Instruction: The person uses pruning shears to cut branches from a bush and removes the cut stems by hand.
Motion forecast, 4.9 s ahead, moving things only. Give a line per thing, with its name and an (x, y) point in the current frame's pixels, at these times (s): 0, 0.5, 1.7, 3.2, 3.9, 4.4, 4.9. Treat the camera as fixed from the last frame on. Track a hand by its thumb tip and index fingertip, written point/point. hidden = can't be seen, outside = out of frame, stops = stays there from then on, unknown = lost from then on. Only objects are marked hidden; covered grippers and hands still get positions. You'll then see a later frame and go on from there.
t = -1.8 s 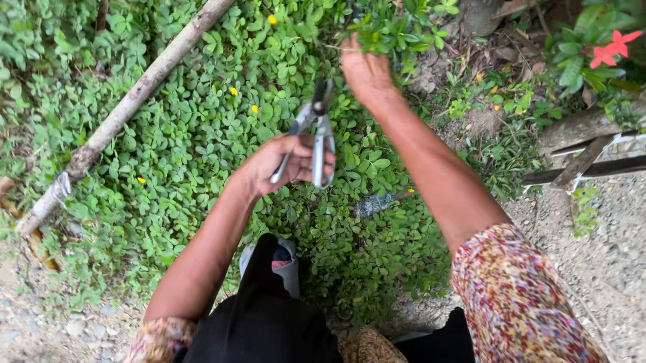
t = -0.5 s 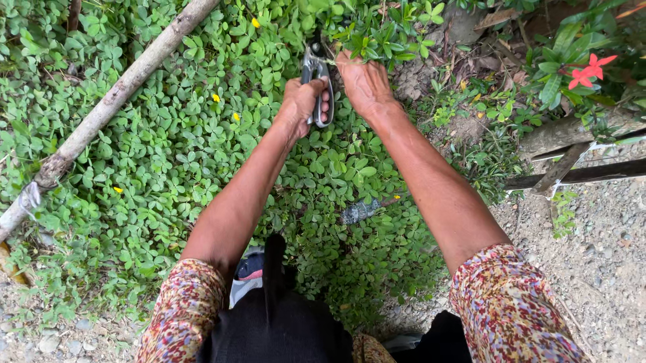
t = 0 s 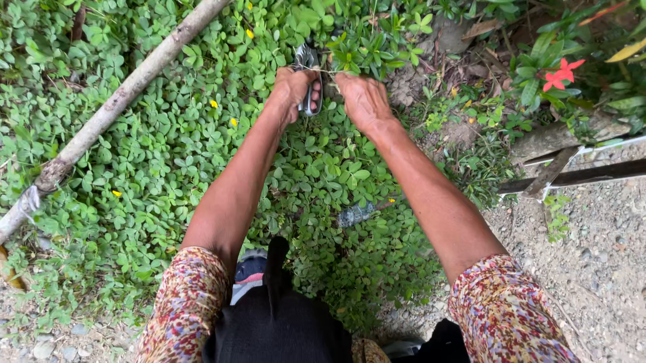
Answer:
grey pruning shears: (308, 76) (266, 66) (309, 45) outside (321, 4) (371, 17) (376, 13)
left hand: (316, 76)/(317, 85) (267, 102)/(282, 90) (321, 57)/(312, 58) outside (304, 26)/(298, 19) (377, 33)/(376, 43) (386, 19)/(385, 26)
right hand: (358, 90)/(345, 87) (376, 27)/(378, 30) (373, 60)/(385, 44) (404, 42)/(405, 32) (496, 50)/(480, 11) outside outside

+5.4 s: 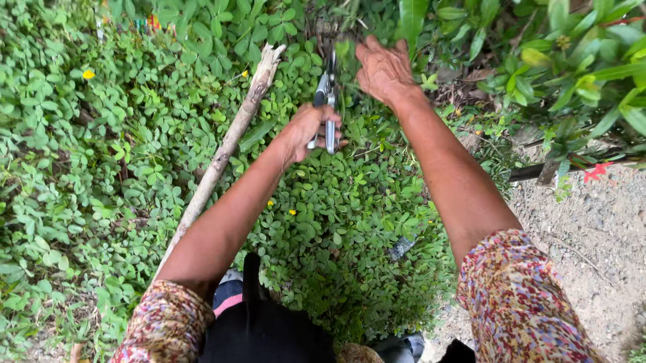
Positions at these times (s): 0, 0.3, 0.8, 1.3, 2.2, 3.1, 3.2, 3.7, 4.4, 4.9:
grey pruning shears: (326, 101) (315, 132) (297, 130) (330, 105) (342, 110) (342, 122) (345, 117) (348, 106) (323, 108) (316, 134)
left hand: (333, 109)/(337, 117) (319, 143)/(317, 145) (295, 149)/(303, 151) (337, 121)/(340, 122) (346, 115)/(359, 124) (337, 128)/(355, 135) (343, 126)/(358, 135) (352, 113)/(355, 118) (305, 128)/(304, 131) (311, 146)/(300, 130)
right hand: (370, 71)/(362, 53) (376, 118)/(369, 104) (363, 76)/(360, 61) (372, 92)/(358, 80) (381, 61)/(378, 67) (391, 64)/(388, 61) (392, 64)/(388, 61) (398, 77)/(394, 77) (400, 80)/(399, 79) (379, 75)/(382, 30)

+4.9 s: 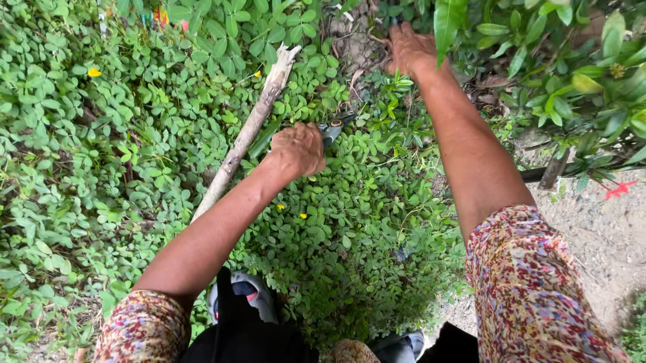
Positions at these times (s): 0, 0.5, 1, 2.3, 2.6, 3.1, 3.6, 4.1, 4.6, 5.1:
grey pruning shears: (325, 133) (323, 123) (364, 98) (336, 136) (346, 140) (315, 150) (287, 167) (336, 177) (345, 159) (364, 138)
bunch of cut leafy stems: hidden hidden hidden (491, 217) (507, 313) outside stops
left hand: (321, 146)/(308, 127) (329, 142)/(327, 144) (372, 99)/(375, 110) (342, 151)/(337, 157) (354, 156)/(347, 160) (319, 168)/(316, 168) (300, 176)/(300, 181) (343, 185)/(343, 190) (345, 179)/(338, 179) (356, 158)/(343, 136)
right hand: (392, 70)/(398, 23) (388, 45)/(400, 35) (396, 51)/(389, 44) (509, 258)/(514, 252) (493, 228)/(498, 213) (387, 135)/(394, 122) (387, 130)/(378, 110) (383, 140)/(388, 121) (399, 151)/(399, 142) (399, 149)/(398, 140)

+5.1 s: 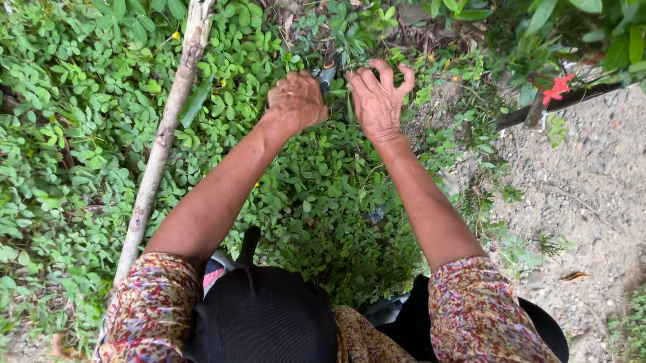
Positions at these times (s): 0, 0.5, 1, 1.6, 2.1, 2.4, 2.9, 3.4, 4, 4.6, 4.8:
grey pruning shears: (320, 81) (264, 79) (309, 109) (321, 104) (317, 96) (308, 100) (326, 72) (311, 103) (317, 93) (326, 80) (327, 84)
left hand: (315, 104)/(299, 83) (265, 101)/(255, 90) (310, 140)/(289, 119) (318, 125)/(304, 112) (320, 117)/(308, 112) (314, 119)/(311, 125) (308, 91)/(303, 89) (310, 127)/(309, 125) (307, 112)/(302, 106) (317, 101)/(311, 93) (316, 92)/(309, 73)
right hand: (354, 84)/(350, 74) (351, 82)/(349, 73) (348, 92)/(350, 81) (346, 99)/(344, 88) (356, 91)/(347, 80) (346, 94)/(356, 75) (358, 96)/(356, 77) (358, 97)/(359, 80) (360, 49)/(365, 43) (339, 51)/(347, 33) (334, 29)/(346, 16)

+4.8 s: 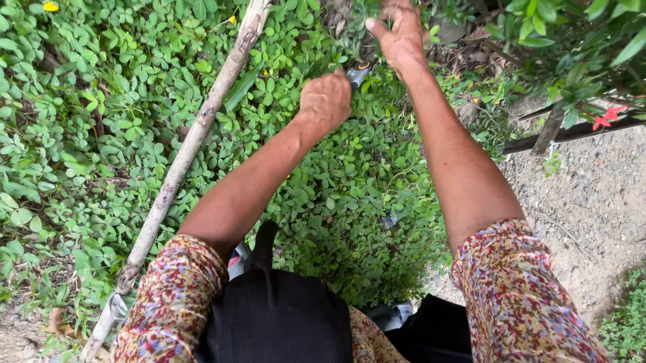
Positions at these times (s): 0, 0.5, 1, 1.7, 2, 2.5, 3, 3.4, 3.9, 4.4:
grey pruning shears: (350, 81) (311, 92) (318, 96) (332, 121) (349, 111) (329, 119) (342, 120) (375, 110) (374, 135) (370, 131)
left hand: (339, 86)/(335, 67) (319, 101)/(316, 105) (311, 123)/(306, 114) (327, 144)/(319, 137) (347, 132)/(342, 130) (332, 141)/(325, 134) (346, 142)/(339, 139) (377, 127)/(370, 127) (374, 148)/(370, 149) (367, 145)/(370, 149)
right hand: (365, 30)/(378, 20) (369, 103)/(375, 84) (391, 135)/(385, 118) (380, 107)/(385, 107) (383, 111)/(386, 112) (403, 86)/(407, 95) (400, 100)/(405, 95) (399, 103)/(405, 99) (399, 103)/(408, 88) (402, 105)/(409, 91)

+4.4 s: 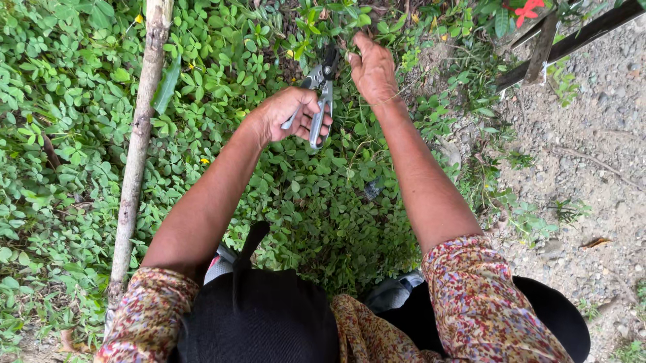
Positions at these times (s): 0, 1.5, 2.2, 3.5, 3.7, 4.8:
grey pruning shears: (317, 93) (273, 105) (258, 107) outside outside (238, 28)
yellow-green leafy sprig: (327, 20) (322, 17) (322, 17) outside outside (306, 8)
left hand: (317, 108)/(327, 111) (280, 121)/(277, 124) (270, 137)/(264, 130) (268, 19)/outside (284, 7)/outside (223, 55)/(214, 12)
right hand: (353, 55)/(355, 37) (320, 68)/(314, 69) (342, 27)/(352, 8) (334, 6)/outside (341, 8)/outside (304, 26)/(311, 16)

